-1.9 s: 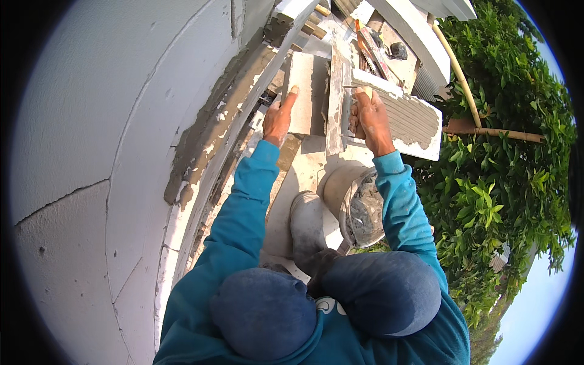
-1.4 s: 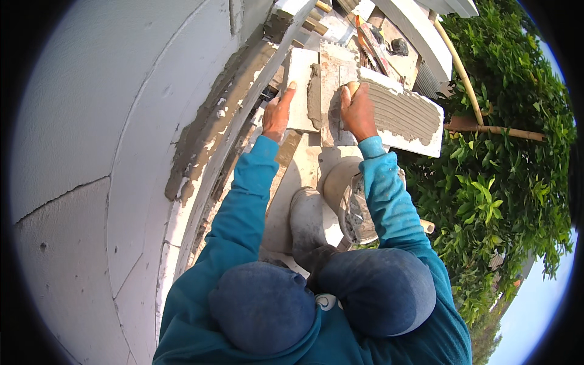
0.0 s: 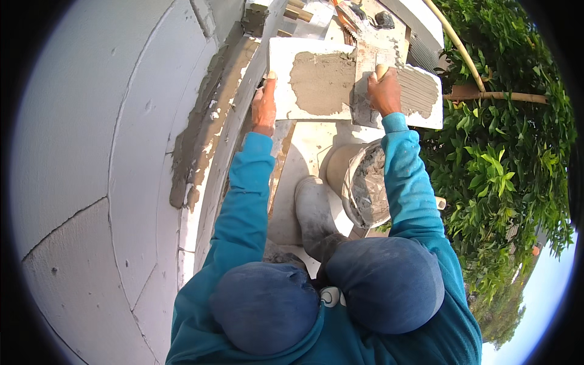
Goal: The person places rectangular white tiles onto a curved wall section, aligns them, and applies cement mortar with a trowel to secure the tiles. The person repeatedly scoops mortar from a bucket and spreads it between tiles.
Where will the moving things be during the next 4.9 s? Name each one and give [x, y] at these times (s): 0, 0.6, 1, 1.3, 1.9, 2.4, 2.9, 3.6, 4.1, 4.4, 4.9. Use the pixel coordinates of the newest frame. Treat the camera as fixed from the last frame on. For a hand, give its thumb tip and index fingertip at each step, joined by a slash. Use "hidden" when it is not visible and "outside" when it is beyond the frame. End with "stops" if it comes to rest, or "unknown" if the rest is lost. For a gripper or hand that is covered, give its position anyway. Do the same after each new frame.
notched metal trowel with wooden handle: [372, 78] [300, 57] [366, 66] [397, 79] [443, 105] [443, 104] [402, 94] [442, 108] [401, 86] [347, 74] [294, 76]
right hand: [365, 75]/[379, 73] [292, 80]/[309, 70] [354, 70]/[370, 68] [391, 84]/[404, 82] [441, 104]/[450, 105] [449, 104]/[453, 107] [409, 96]/[413, 96] [446, 108]/[446, 109] [406, 90]/[406, 90] [358, 76]/[360, 78] [304, 75]/[310, 74]

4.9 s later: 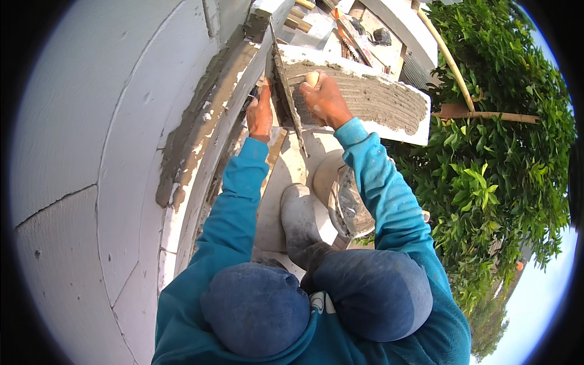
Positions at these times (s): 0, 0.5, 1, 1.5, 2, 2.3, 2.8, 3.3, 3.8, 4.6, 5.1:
notched metal trowel with wooden handle: [290, 88] [320, 79] [319, 117] [361, 83] [288, 102] [352, 92] [336, 91] [281, 89] [424, 114] [420, 124] [409, 157]
left hand: [264, 84]/[259, 99] [270, 86]/[264, 94] [266, 87]/[259, 94] [269, 88]/[263, 91] [263, 91]/[268, 89] [259, 93]/[259, 91] [260, 93]/[257, 97] [256, 91]/[263, 100] [262, 96]/[260, 109] [260, 92]/[263, 101] [265, 90]/[261, 88]
right hand: [300, 87]/[306, 86] [345, 72]/[345, 58] [340, 114]/[342, 102] [370, 85]/[371, 89] [297, 102]/[302, 101] [359, 99]/[363, 103] [348, 96]/[351, 98] [298, 101]/[301, 99] [428, 118]/[430, 123] [426, 128]/[425, 128] [413, 161]/[414, 163]

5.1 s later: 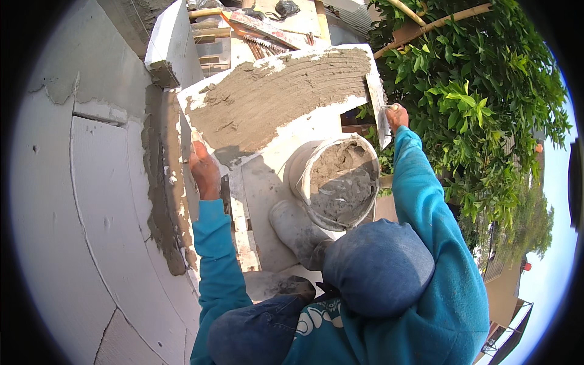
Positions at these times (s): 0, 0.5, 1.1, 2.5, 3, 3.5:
notched metal trowel with wooden handle: [380, 108] [354, 72] [230, 109] [165, 92] [169, 90] [171, 87]
left hand: [196, 140]/[196, 133] [199, 140]/[199, 136] [195, 136]/[213, 148] [211, 301]/[213, 289] [210, 360]/[205, 359] outside
right hand: [385, 110]/[388, 111] [362, 71]/[362, 75] [248, 100]/[255, 102] [169, 108]/[179, 103] [174, 81]/[182, 83] [172, 85]/[175, 80]

